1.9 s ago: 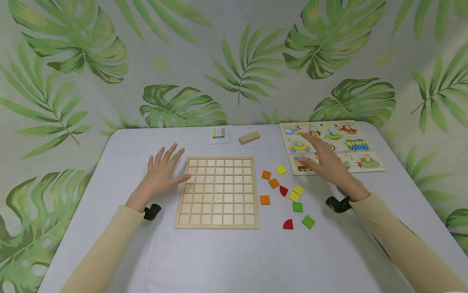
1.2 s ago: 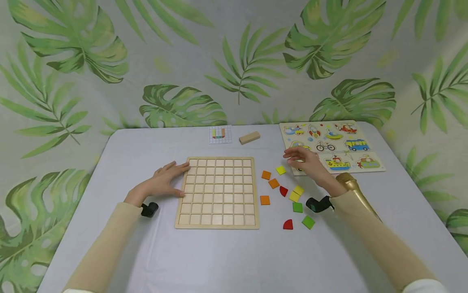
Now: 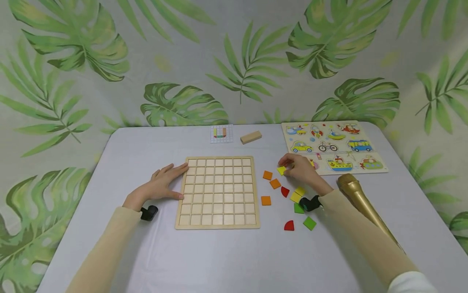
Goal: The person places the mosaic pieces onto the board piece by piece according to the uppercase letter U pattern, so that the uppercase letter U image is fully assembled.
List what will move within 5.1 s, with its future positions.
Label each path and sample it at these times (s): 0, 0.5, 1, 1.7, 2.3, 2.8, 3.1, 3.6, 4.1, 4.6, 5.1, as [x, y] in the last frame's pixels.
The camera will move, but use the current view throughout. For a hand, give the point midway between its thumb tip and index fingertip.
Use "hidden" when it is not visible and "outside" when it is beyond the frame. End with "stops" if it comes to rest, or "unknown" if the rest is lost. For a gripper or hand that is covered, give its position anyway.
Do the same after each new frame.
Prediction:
yellow square tile: [282, 170] [282, 170] [280, 170] [245, 166] [215, 166] [203, 168] [200, 170] stops
right hand: [284, 168] [283, 170] [281, 167] [247, 162] [218, 163] [206, 165] [204, 167] [204, 168] [203, 169] [203, 167] [220, 160]

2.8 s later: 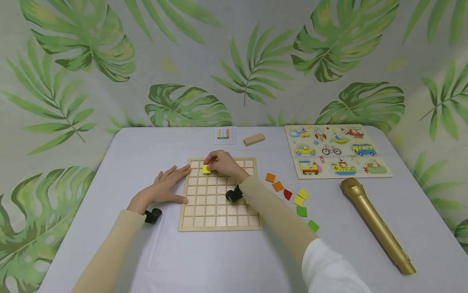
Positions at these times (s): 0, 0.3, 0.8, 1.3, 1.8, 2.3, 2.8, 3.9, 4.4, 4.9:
right hand: [209, 166] [207, 168] [207, 169] [206, 170] [206, 168] [224, 161] [265, 160] [302, 180] [304, 188] [305, 192]

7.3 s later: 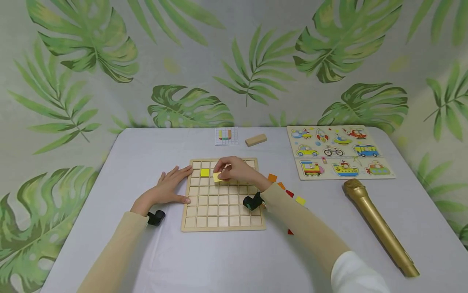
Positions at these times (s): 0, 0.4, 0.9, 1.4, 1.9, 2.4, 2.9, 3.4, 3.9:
yellow square tile: [218, 177] [206, 178] stops
right hand: [220, 174] [209, 175] [208, 178] [211, 175] [239, 168] [274, 169] [294, 176] [299, 188] [300, 194]

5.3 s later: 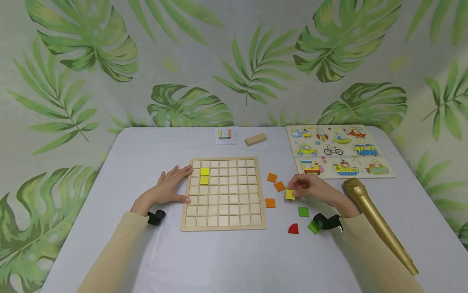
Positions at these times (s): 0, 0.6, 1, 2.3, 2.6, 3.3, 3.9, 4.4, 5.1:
yellow square tile: [290, 195] [261, 184] [238, 182] [203, 189] stops
right hand: [292, 190] [263, 181] [241, 178] [208, 185] [207, 186] [221, 177] [260, 176] [281, 179] [292, 186]

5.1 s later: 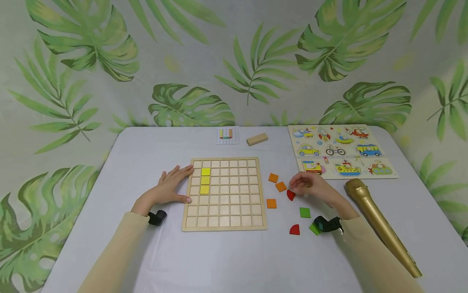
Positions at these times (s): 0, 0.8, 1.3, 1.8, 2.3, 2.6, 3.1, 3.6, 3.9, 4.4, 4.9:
red quarter-circle tile: [290, 195] [290, 195] [289, 195] [286, 195] [266, 190] [250, 189] [222, 194] [204, 198] stops
right hand: [294, 186] [291, 193] [291, 193] [288, 193] [269, 187] [253, 186] [225, 191] [209, 194] [206, 196] [208, 196] [219, 191]

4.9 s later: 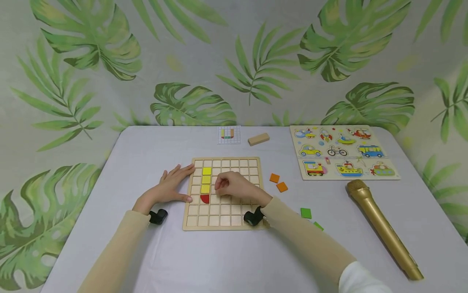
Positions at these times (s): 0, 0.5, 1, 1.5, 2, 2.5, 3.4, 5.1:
green square tile: [306, 213] [306, 213] [306, 213] [306, 213] [306, 213] [305, 213] [304, 213] [224, 197]
right hand: [220, 191] [252, 187] [284, 187] [306, 194] [305, 205] [305, 210] [303, 211] [228, 193]

